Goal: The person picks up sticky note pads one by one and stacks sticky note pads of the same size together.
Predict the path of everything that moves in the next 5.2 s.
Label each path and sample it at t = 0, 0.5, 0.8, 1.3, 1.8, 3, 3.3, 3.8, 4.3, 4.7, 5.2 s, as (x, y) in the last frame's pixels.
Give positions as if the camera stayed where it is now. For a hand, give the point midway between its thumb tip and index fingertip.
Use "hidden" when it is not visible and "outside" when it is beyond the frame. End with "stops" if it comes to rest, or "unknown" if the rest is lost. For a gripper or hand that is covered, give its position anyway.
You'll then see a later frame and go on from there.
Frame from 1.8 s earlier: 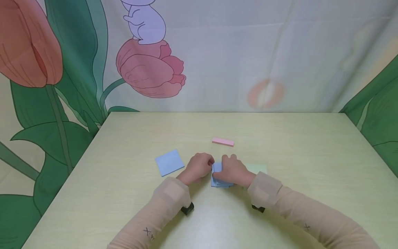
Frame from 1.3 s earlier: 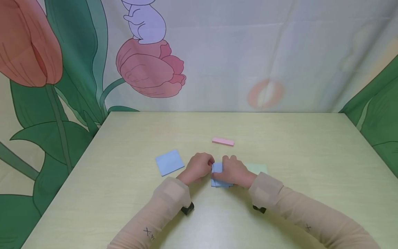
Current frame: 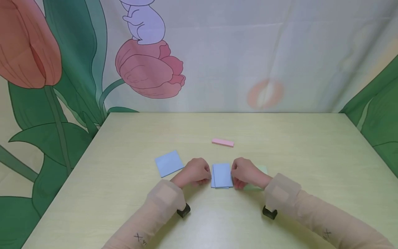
left hand: (202, 173) (203, 173) (203, 173) (203, 170) (206, 163) (203, 172) (205, 180) stops
right hand: (225, 169) (223, 171) (223, 173) (223, 172) (223, 158) (221, 152) (215, 153) (213, 156) stops

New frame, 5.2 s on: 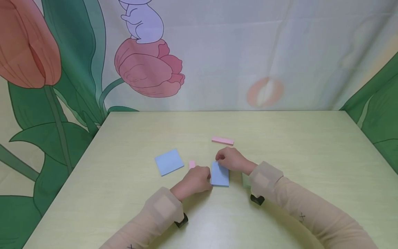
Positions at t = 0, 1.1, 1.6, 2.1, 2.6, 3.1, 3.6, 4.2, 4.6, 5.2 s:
left hand: (203, 177) (204, 178) (204, 180) (204, 181) (205, 180) (204, 181) (198, 173) (190, 166) (185, 168) (187, 169)
right hand: (212, 157) (212, 155) (221, 158) (221, 162) (221, 163) (220, 164) (214, 165) (200, 163) (197, 160) (192, 165)

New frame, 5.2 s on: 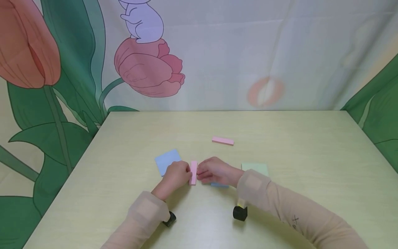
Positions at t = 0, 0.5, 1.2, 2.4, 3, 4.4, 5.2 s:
narrow pink sticky note pad: (223, 140) (223, 140) (223, 140) (223, 140) (223, 141) (219, 144) (219, 149)
left hand: (187, 169) (188, 172) (189, 162) (208, 148) (210, 142) (210, 144) (209, 149)
right hand: (192, 165) (194, 166) (199, 157) (218, 135) (219, 135) (216, 144) (215, 149)

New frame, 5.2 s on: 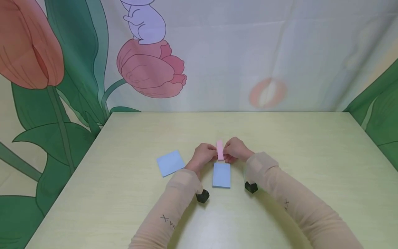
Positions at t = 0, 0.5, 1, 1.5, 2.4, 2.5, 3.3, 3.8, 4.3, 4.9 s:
narrow pink sticky note pad: (220, 150) (220, 151) (220, 151) (220, 151) (220, 151) (220, 151) (220, 151) (219, 150) (218, 150) (212, 154)
left hand: (211, 149) (210, 149) (211, 145) (211, 145) (198, 152) (196, 153) (191, 162) stops
right hand: (216, 150) (217, 148) (216, 145) (216, 145) (215, 144) (214, 144) (215, 147) (214, 146) (211, 145) (205, 148)

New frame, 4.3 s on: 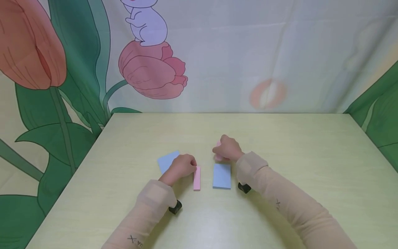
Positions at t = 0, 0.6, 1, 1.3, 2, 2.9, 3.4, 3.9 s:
narrow pink sticky note pad: (218, 151) (212, 155) (207, 161) (203, 165) (198, 173) (197, 175) stops
right hand: (212, 146) (206, 149) (201, 155) (198, 159) (192, 165) (192, 167) (195, 161) (197, 166)

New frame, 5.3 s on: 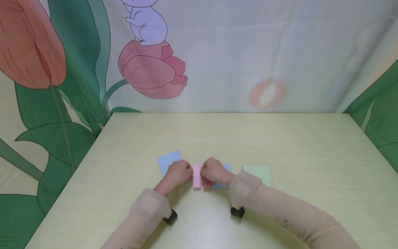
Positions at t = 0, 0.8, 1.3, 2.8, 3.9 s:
left hand: (186, 168) (189, 172) (188, 174) (187, 182) (191, 179)
right hand: (198, 170) (194, 171) (194, 171) (194, 155) (192, 159)

